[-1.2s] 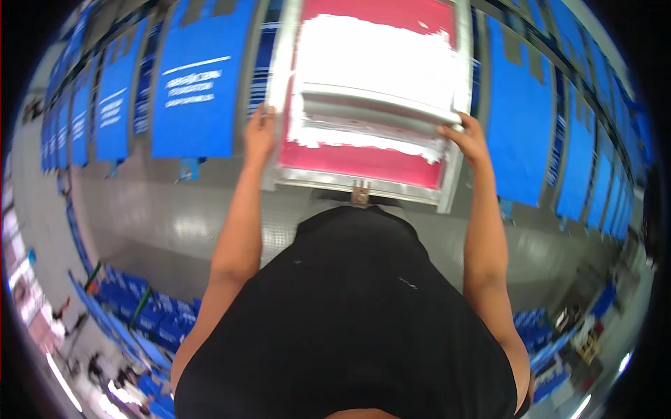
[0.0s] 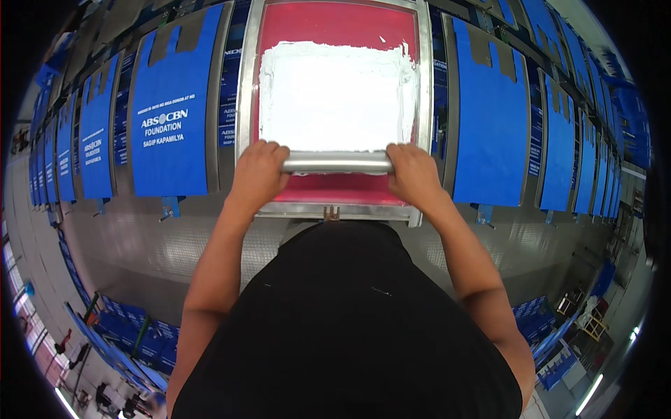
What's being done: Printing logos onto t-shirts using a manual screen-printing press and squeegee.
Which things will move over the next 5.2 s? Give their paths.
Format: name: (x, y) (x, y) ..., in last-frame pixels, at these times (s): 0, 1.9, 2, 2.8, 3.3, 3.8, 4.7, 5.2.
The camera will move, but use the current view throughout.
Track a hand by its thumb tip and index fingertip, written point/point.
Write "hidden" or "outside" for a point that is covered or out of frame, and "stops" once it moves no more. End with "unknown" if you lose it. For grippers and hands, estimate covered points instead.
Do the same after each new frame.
metal-handled squeegee: (338, 162) (335, 69) (335, 100) (336, 165) (326, 33) (319, 37) (319, 163) (333, 177)
left hand: (281, 172)/(283, 156) (291, 95)/(289, 82) (291, 106)/(284, 95) (285, 169)/(290, 159) (281, 69)/(261, 51) (341, 230)/(340, 239) (331, 218)/(331, 230) (284, 176)/(280, 161)
right hand: (400, 169)/(394, 158) (394, 98)/(382, 84) (397, 114)/(385, 99) (391, 171)/(382, 160) (404, 47)/(387, 35) (374, 44)/(360, 31) (382, 172)/(383, 159) (390, 183)/(385, 172)

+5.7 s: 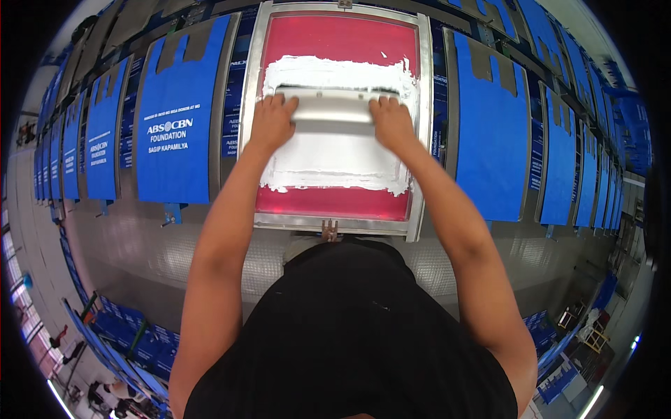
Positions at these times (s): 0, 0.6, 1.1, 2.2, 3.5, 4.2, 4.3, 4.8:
metal-handled squeegee: (333, 107) (335, 201) (336, 118) (339, 90) (325, 53) (327, 182) (334, 179) (341, 141)
left hand: (288, 122)/(294, 100) (286, 207)/(290, 199) (293, 125)/(288, 113) (299, 96)/(293, 83) (340, 242)/(340, 254) (334, 229)/(330, 245) (333, 233)/(328, 247) (235, 161)/(229, 154)
right hand: (383, 116)/(377, 107) (389, 212)/(381, 198) (393, 134)/(385, 122) (394, 103)/(385, 93) (378, 64)/(365, 48) (390, 191)/(390, 174) (401, 190)/(404, 173) (403, 153)/(405, 142)

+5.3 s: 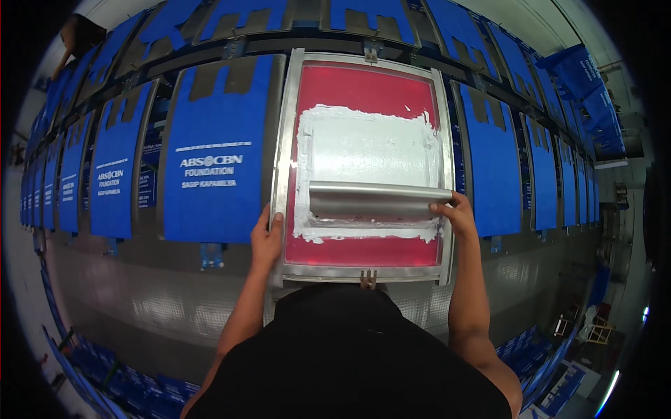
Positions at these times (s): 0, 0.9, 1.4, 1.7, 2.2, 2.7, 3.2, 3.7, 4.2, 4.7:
metal-handled squeegee: (377, 201) (373, 190) (376, 227) (369, 136) (377, 232) (367, 161) (371, 213) (374, 234) (372, 224) (370, 176)
left hand: (279, 214)/(270, 203) (280, 203)/(271, 196) (328, 231)/(330, 219) (327, 141)/(328, 132) (336, 244)/(338, 233) (326, 165)/(325, 157) (326, 224)/(332, 209) (327, 242)/(335, 226) (320, 231)/(330, 218) (330, 184)/(325, 169)
right hand: (432, 207)/(433, 196) (426, 194)/(425, 184) (421, 229)/(413, 218) (415, 143)/(409, 137) (423, 236)/(416, 226) (408, 168)/(403, 161) (416, 219)/(408, 207) (416, 232)/(408, 222) (421, 225)/(409, 214) (418, 185)/(408, 174)

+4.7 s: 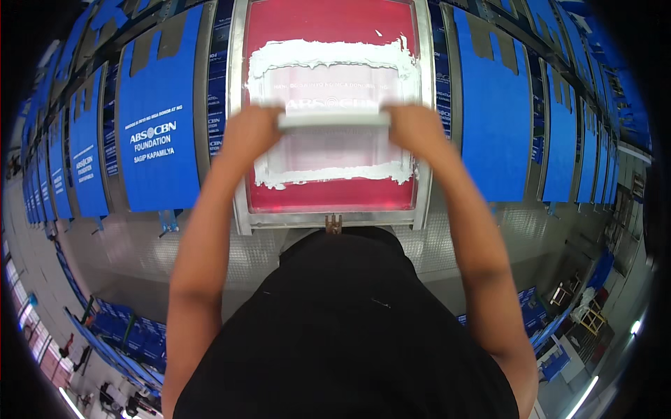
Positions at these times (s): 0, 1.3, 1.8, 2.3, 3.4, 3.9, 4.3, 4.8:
aluminium printing screen with red mesh: (331, 103) (329, 102) (334, 98) (331, 114) (493, 128) stops
metal-handled squeegee: (333, 120) (314, 44) (319, 186) (336, 138) (496, 155) (498, 150) (494, 154) (509, 200)
left hand: (284, 133)/(279, 117) (345, 240)/(341, 251) (339, 228)/(334, 242) (233, 167)/(218, 165) (427, 164)/(413, 153) (433, 155)/(408, 147) (433, 157)/(410, 147) (497, 196)/(503, 182)
right hand: (396, 131)/(385, 118) (375, 53)/(358, 38) (378, 193)/(367, 175) (406, 148)/(406, 136) (534, 168)/(531, 156) (535, 165)/(532, 154) (532, 168)/(530, 157) (525, 206)/(523, 195)

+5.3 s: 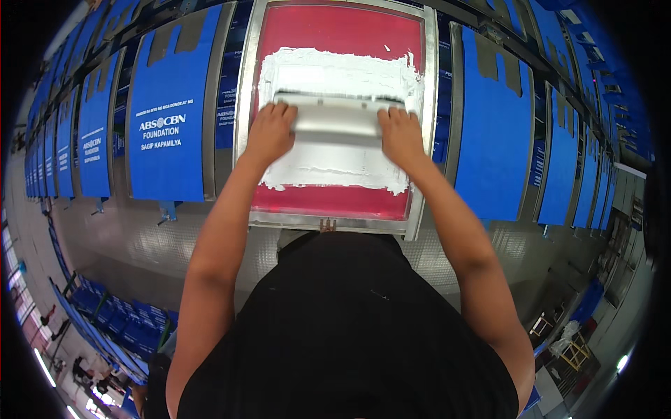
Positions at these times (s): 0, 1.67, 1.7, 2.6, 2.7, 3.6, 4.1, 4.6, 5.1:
metal-handled squeegee: (338, 115) (336, 165) (335, 183) (344, 75) (340, 112) (333, 49) (321, 100) (327, 172) (347, 140)
left hand: (286, 133)/(293, 110) (282, 158)/(283, 145) (276, 186)/(283, 174) (303, 80)/(293, 70) (293, 116)/(286, 105) (324, 240)/(313, 242) (337, 239)/(337, 248) (331, 233)/(325, 245) (243, 151)/(234, 144)
right hand: (391, 129)/(385, 117) (398, 163)/(386, 147) (397, 190)/(383, 174) (400, 89)/(391, 76) (401, 129)/(391, 115) (398, 61)/(391, 44) (379, 113)/(362, 93) (400, 188)/(403, 171) (413, 155)/(414, 147)

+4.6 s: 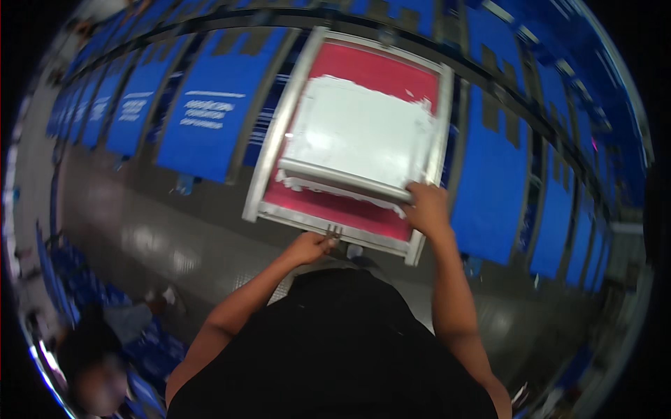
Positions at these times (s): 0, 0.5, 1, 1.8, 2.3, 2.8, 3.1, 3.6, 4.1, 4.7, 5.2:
aluminium printing screen with red mesh: (360, 138) (362, 138) (372, 136) (370, 143) (370, 144) (373, 136) stops
metal-handled squeegee: (345, 181) (367, 161) (371, 170) (369, 160) (369, 180) (381, 129) (368, 158) (355, 211) (376, 128) (373, 140) (378, 114)
left hand: (334, 241)/(326, 253) (279, 147)/(271, 141) (282, 153)/(278, 143) (282, 145)/(277, 139) (288, 155)/(279, 139) (335, 119)/(339, 111) (322, 158)/(332, 144) (306, 210)/(313, 198) (337, 122)/(335, 112) (332, 137)/(328, 122) (344, 109)/(339, 101)
right hand: (405, 206)/(409, 193) (420, 182)/(422, 177) (426, 194)/(431, 182) (424, 181)/(431, 168) (422, 198)/(427, 182) (430, 151)/(426, 140) (414, 182)/(410, 169) (403, 235)/(400, 221) (422, 149)/(418, 136) (423, 164)/(415, 151) (421, 134)/(416, 124)

